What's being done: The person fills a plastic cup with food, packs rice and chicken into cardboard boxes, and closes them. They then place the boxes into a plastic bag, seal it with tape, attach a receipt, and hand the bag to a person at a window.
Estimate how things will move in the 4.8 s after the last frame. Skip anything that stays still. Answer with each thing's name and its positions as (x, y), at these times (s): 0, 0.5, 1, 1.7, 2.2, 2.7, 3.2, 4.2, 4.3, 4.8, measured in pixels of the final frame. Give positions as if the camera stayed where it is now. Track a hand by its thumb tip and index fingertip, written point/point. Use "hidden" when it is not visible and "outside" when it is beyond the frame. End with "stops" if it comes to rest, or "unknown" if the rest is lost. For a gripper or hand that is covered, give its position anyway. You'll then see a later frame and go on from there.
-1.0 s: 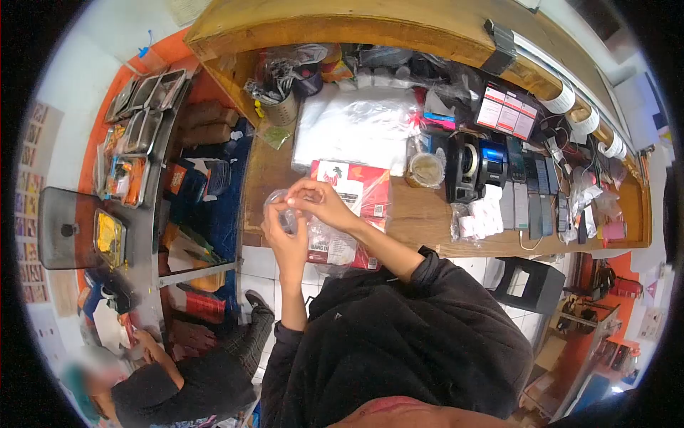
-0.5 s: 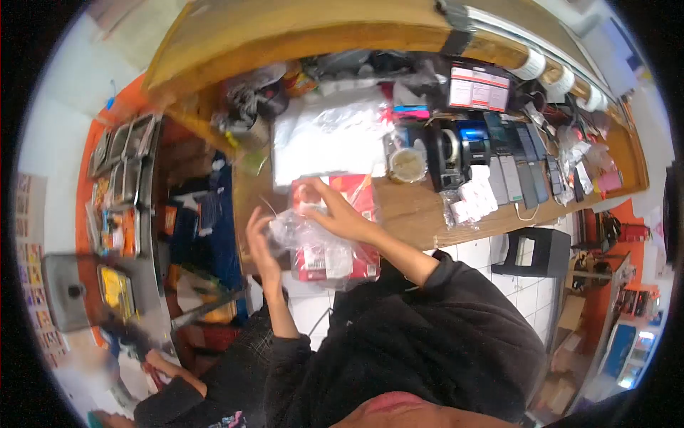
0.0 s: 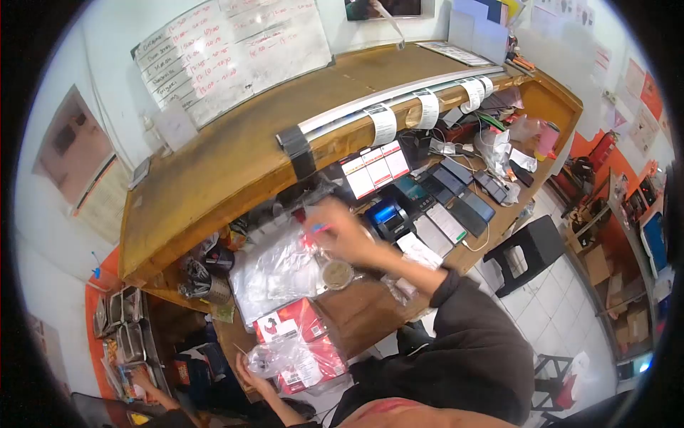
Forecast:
white paper receipt: (390, 21) (391, 28) (412, 259) (384, 285) (389, 285) (390, 299) (368, 311) (298, 389) stops
left hand: (244, 360)/(241, 353) (238, 371)/(229, 364) (409, 250)/(390, 225) (390, 274)/(389, 279) (389, 267)/(388, 278) (385, 272)/(380, 281) (355, 295)/(359, 307) (279, 390)/(275, 383) (281, 384)/(274, 379) (297, 372)/(265, 377)
right hand: (315, 236)/(312, 223) (392, 30)/(391, 35) (406, 274)/(395, 267) (388, 259)/(390, 264) (408, 288)/(408, 297) (409, 286)/(410, 293) (393, 305)/(390, 309) (336, 375)/(320, 366) (332, 375)/(312, 359) (324, 366)/(320, 337)

